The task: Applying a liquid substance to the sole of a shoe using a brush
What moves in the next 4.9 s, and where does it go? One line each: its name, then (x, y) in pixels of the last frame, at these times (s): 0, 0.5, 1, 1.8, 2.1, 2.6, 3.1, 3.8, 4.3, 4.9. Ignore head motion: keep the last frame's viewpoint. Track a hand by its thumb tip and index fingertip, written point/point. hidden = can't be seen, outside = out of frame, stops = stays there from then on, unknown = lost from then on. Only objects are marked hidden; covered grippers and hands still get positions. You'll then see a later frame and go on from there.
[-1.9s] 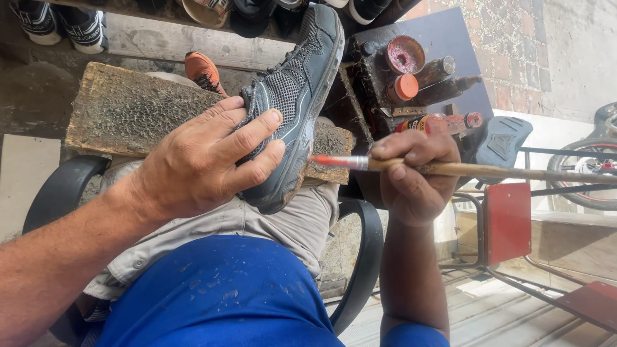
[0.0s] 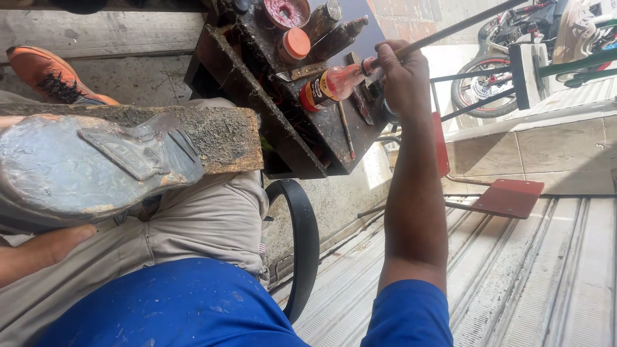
gray sneaker: hidden (101, 163) (80, 151) (132, 168) (138, 175) (148, 177) (136, 176) (137, 190) (133, 188) (141, 190)
long wooden brush with red bristles: (434, 38) (441, 41) (496, 69) (396, 155) (384, 148) (379, 141) (371, 176) (367, 208) (364, 200) (368, 189)
right hand: (385, 47)/(377, 50) (391, 48)/(378, 48) (459, 52)/(467, 57) (335, 165)/(347, 138) (306, 158)/(316, 132) (301, 158)/(311, 139) (296, 185)/(310, 172) (270, 189)/(288, 202) (273, 196)/(288, 196) (289, 186)/(304, 188)

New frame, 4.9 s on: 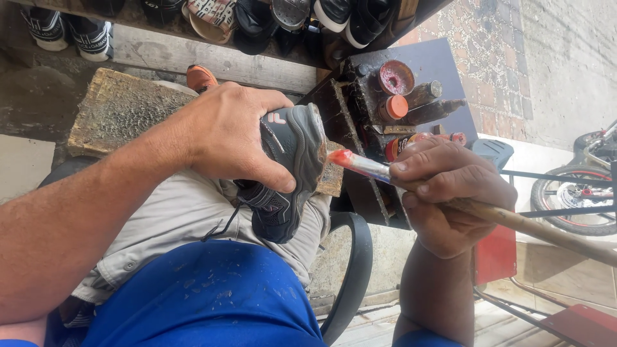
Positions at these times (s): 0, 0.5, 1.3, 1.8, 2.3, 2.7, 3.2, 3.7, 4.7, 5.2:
gray sneaker: (289, 169) (295, 151) (291, 123) (288, 113) (296, 121) (300, 122) (295, 122) (283, 139) (281, 164) (277, 161)
long wooden brush with red bristles: (472, 206) (475, 195) (447, 193) (440, 208) (449, 190) (446, 186) (438, 199) (450, 197) (459, 218) (458, 215)
left hand: (284, 183)/(292, 129) (291, 182)/(305, 111) (265, 150)/(284, 134) (271, 143)/(287, 148) (276, 152)/(286, 162) (278, 153)/(290, 165) (276, 148)/(290, 157) (248, 162)/(294, 137) (273, 186)/(284, 125) (265, 176)/(280, 120)
right hand: (407, 190)/(419, 194) (403, 169)/(418, 167) (380, 185)/(393, 181) (375, 196)/(385, 194) (379, 175)/(391, 175) (379, 188)/(391, 185) (374, 199)/(383, 198) (386, 195)/(399, 191) (386, 200)/(401, 203) (377, 195)/(391, 199)

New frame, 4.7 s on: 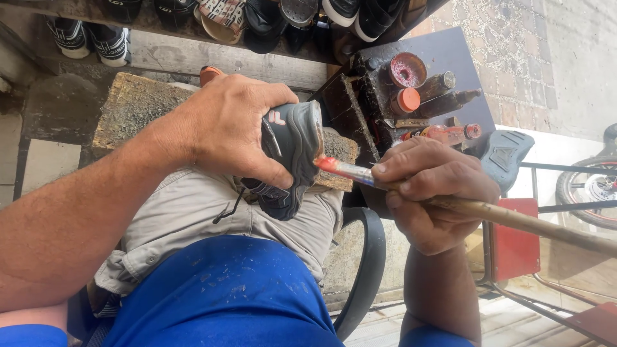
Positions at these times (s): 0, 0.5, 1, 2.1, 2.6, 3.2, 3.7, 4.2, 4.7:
gray sneaker: (291, 159) (287, 156) (298, 144) (295, 131) (284, 139) (280, 133) (280, 141) (282, 152) (302, 154)
long wooden brush with red bristles: (467, 206) (466, 203) (453, 209) (446, 191) (452, 176) (447, 224) (453, 201) (457, 172) (485, 154)
left hand: (283, 180)/(293, 121) (275, 170)/(289, 115) (282, 181)/(288, 104) (286, 169)/(281, 113) (277, 178)/(272, 106) (276, 173)/(269, 102) (267, 185)/(279, 106) (270, 189)/(293, 116) (278, 180)/(315, 117)
right hand: (394, 190)/(408, 193) (385, 185)/(399, 189) (376, 183)/(385, 180) (369, 173)/(382, 169) (376, 173)/(389, 169) (364, 196)/(373, 198) (364, 184)/(370, 183) (386, 173)/(393, 170) (414, 155)/(422, 154)

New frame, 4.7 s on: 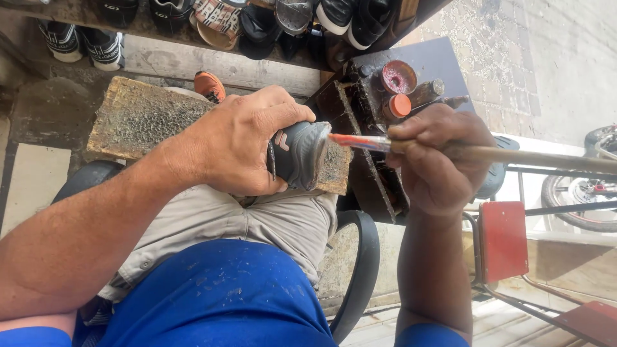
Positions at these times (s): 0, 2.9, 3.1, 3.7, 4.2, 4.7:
gray sneaker: (299, 156) hidden (228, 155) (237, 159) (242, 165) (264, 166)
long wooden brush with red bristles: (472, 153) (553, 127) (514, 131) outside (535, 175) (467, 192)
right hand: (407, 156)/(415, 155) (477, 132)/(481, 135) (460, 133)/(466, 133) (591, 128)/(591, 127) (561, 166)/(545, 170) (467, 188)/(454, 176)

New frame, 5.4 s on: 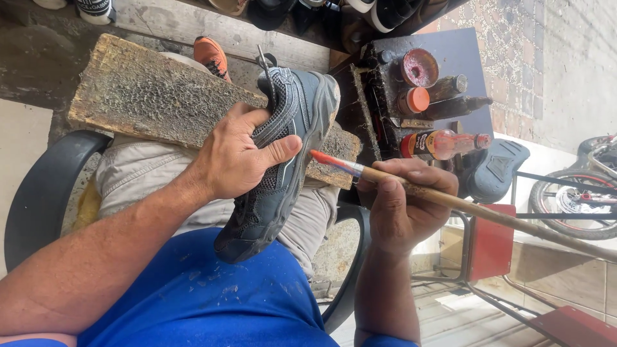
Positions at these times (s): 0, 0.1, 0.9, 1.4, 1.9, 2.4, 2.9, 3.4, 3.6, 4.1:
gray sneaker: (281, 162) (282, 162) (280, 164) (280, 160) (275, 167) (274, 173) (271, 173) stops
long wooden brush with red bristles: (461, 203) (463, 204) (443, 222) (451, 206) (450, 212) (471, 212) (485, 199) (492, 182) (485, 179) (471, 190)
left hand: (299, 135)/(278, 139) (300, 137)/(278, 143) (300, 135)/(275, 142) (294, 143)/(276, 133) (285, 141)/(279, 135) (287, 151)/(288, 141) (281, 161)/(271, 151) (281, 170)/(273, 149) (278, 168)/(271, 151) (275, 157)/(276, 145)
right hand: (392, 178)/(415, 178) (393, 177)/(417, 177) (369, 194)/(402, 198) (388, 178)/(416, 182) (379, 185)/(408, 186) (404, 177)/(434, 181) (424, 168)/(449, 174) (429, 163)/(457, 166) (423, 165)/(448, 163) (410, 173)/(431, 172)

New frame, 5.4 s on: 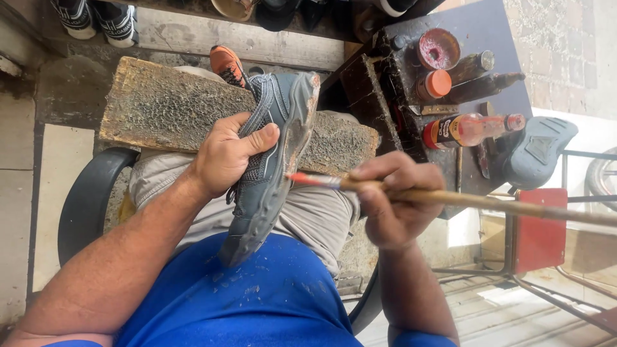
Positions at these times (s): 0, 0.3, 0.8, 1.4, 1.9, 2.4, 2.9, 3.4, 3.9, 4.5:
gray sneaker: (272, 162) (279, 165) (280, 157) (276, 152) (272, 180) (255, 182) (261, 176) (251, 177) (259, 168) (257, 176)
long wooden brush with red bristles: (451, 199) (456, 185) (430, 196) (429, 205) (469, 172) (472, 187) (444, 180) (390, 216) (478, 171) (472, 226)
left hand: (280, 126)/(271, 141) (292, 140)/(270, 146) (292, 130)/(275, 139) (276, 125)/(272, 130) (268, 142)/(278, 148) (258, 133)/(266, 145) (259, 135)/(269, 142) (239, 127)/(265, 132) (252, 134)/(265, 138) (256, 158)/(265, 155)
right hand: (369, 182)/(397, 184) (379, 163)/(410, 165) (366, 188)/(396, 188) (364, 198)/(391, 192) (408, 141)/(430, 146) (390, 168)/(421, 176) (389, 151)/(410, 155) (348, 167)/(361, 179) (393, 139)/(409, 145) (388, 186)/(408, 191)

